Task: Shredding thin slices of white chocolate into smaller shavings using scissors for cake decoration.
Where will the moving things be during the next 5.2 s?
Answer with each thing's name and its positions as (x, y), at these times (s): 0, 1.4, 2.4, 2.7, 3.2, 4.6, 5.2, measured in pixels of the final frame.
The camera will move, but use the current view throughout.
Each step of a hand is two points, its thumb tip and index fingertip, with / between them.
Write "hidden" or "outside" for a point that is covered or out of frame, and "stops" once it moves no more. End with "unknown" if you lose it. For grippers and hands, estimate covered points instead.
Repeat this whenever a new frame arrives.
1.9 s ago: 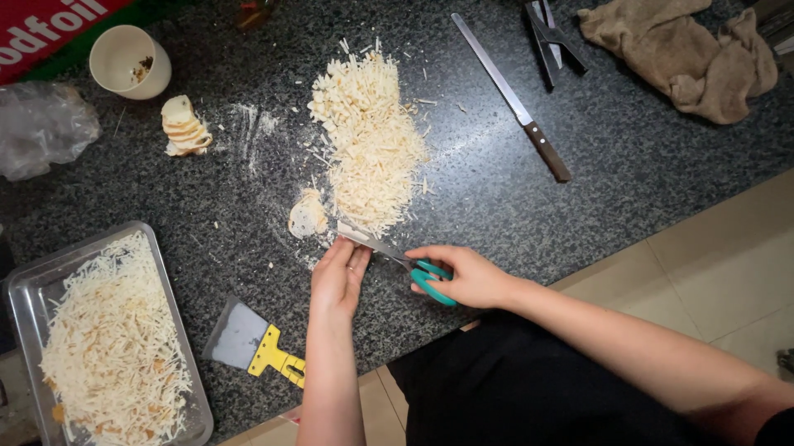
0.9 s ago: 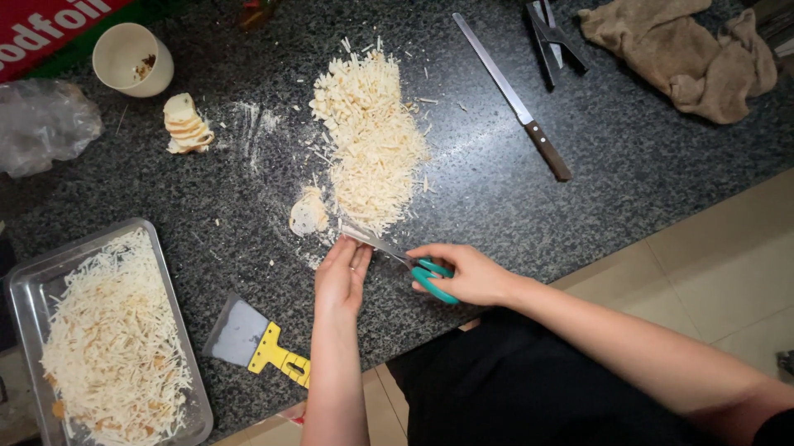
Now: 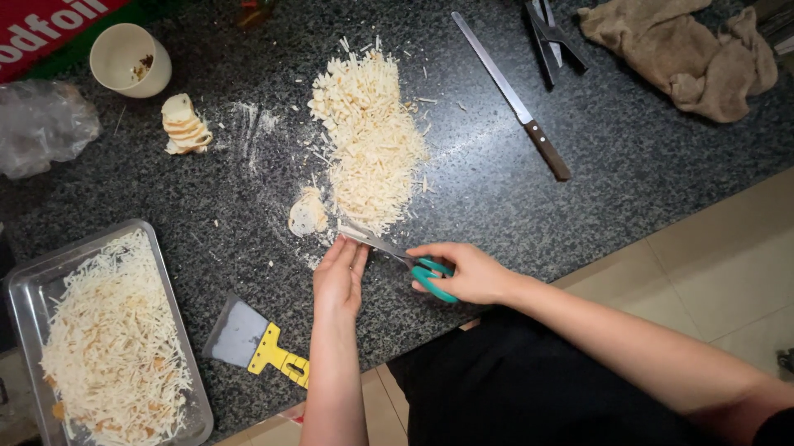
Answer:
right hand: (416, 291)/(410, 259) (422, 290)/(415, 261) (421, 291)/(413, 261) (417, 292)/(412, 262) (417, 290)/(412, 260) (429, 283)/(412, 254) (437, 280)/(417, 255)

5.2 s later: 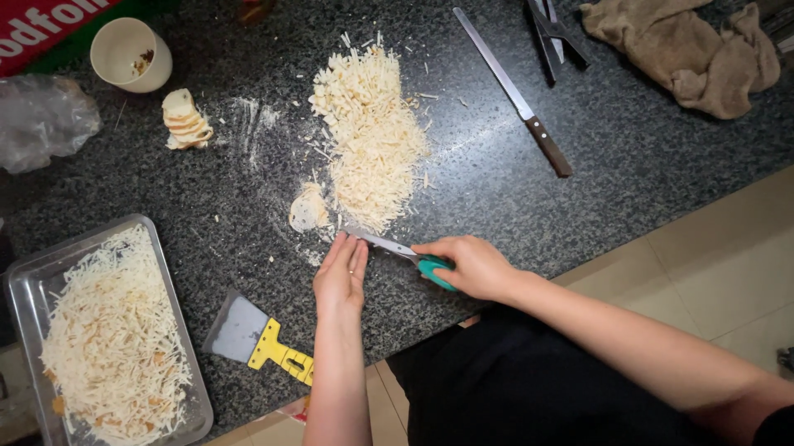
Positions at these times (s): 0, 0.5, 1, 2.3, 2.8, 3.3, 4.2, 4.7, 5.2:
teal-handled scissors: (412, 256) (409, 251) (442, 209) (429, 207) (440, 204) (466, 215) (430, 250) (442, 246) (461, 191)
thin white chocolate slice: (306, 211) (306, 211) (306, 211) (306, 211) (306, 211) (331, 225) (371, 226) (373, 229) hidden
left hand: (351, 241)/(340, 235) (346, 244)/(336, 236) (344, 271)/(327, 250) (360, 266)/(352, 260) (319, 241)/(304, 235) (336, 232)/(318, 229) (370, 232)/(366, 224) (371, 234)/(369, 229) (384, 254)/(374, 249)
right hand: (437, 277)/(417, 253) (436, 272)/(415, 247) (456, 233)/(455, 188) (443, 238)/(444, 195) (462, 236)/(459, 191) (468, 242)/(471, 211) (445, 279)/(434, 250) (453, 273)/(443, 244) (489, 219)/(478, 181)

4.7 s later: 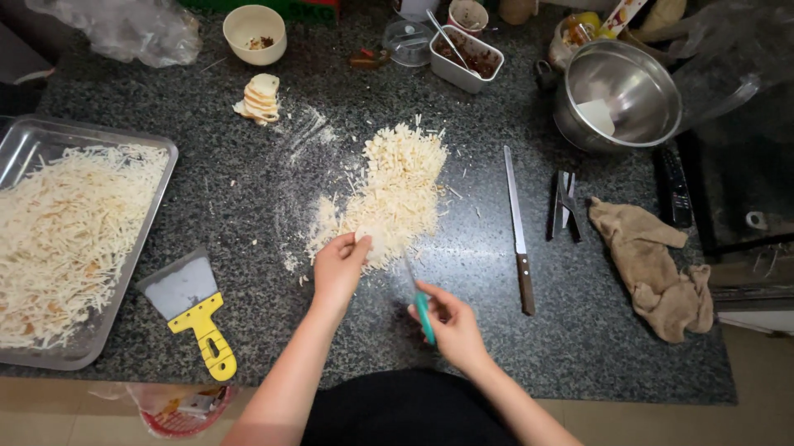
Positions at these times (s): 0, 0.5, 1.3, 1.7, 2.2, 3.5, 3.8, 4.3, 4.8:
teal-handled scissors: (416, 286) (451, 251) (452, 267) (452, 267) (441, 270) (460, 248) (456, 236) (412, 247) (416, 253)
thin white chocolate slice: (368, 240) hidden hidden hidden hidden (361, 258) (366, 226) (379, 220) (375, 227)
left hand: (364, 244)/(362, 240) (361, 269)/(355, 260) (365, 273)/(358, 263) (366, 271)/(358, 263) (367, 268)/(358, 258) (366, 263)/(359, 254) (371, 225)/(373, 227) (376, 215)/(381, 213) (373, 218)/(377, 216)
right hand: (414, 313)/(416, 285) (461, 286)/(469, 249) (463, 300)/(469, 264) (463, 299)/(470, 263) (453, 300)/(458, 266) (461, 280)/(478, 249) (441, 266)/(457, 239) (415, 278)/(417, 246) (422, 280)/(419, 255)

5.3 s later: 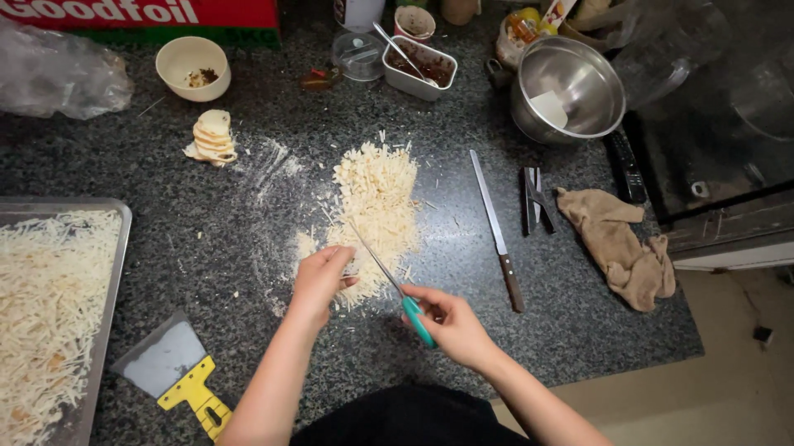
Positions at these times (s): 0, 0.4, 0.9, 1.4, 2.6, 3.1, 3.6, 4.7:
left hand: (347, 250)/(357, 255) (347, 249)/(353, 252) (344, 248)/(350, 253) (344, 248)/(350, 250) (337, 256)/(339, 248) (337, 257)/(339, 249) (335, 255)/(338, 247) (331, 254)/(336, 248)
right hand: (412, 319)/(401, 291) (409, 321)/(398, 291) (407, 320)/(398, 291) (405, 321)/(395, 293) (404, 325)/(395, 298) (402, 327)/(392, 300) stops

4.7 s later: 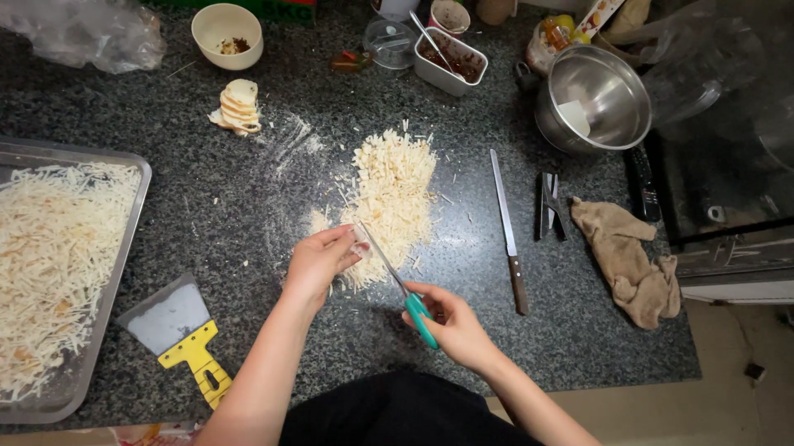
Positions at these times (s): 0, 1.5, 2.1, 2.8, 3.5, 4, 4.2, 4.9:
teal-handled scissors: (403, 287) (401, 291) (400, 292) (396, 294) (421, 280) (411, 285) (411, 288) (397, 294)
left hand: (351, 237)/(354, 232) (351, 243)/(347, 234) (347, 248)/(340, 231) (341, 248)/(336, 234) (349, 264)/(349, 259) (357, 273)/(353, 268) (356, 258)/(351, 258) (342, 240)/(351, 242)
right hand: (410, 319)/(403, 287) (411, 321)/(403, 292) (408, 323)/(402, 296) (405, 324)/(399, 297) (413, 302)/(421, 283) (409, 310)/(416, 289) (407, 316)/(412, 291) (405, 322)/(397, 294)

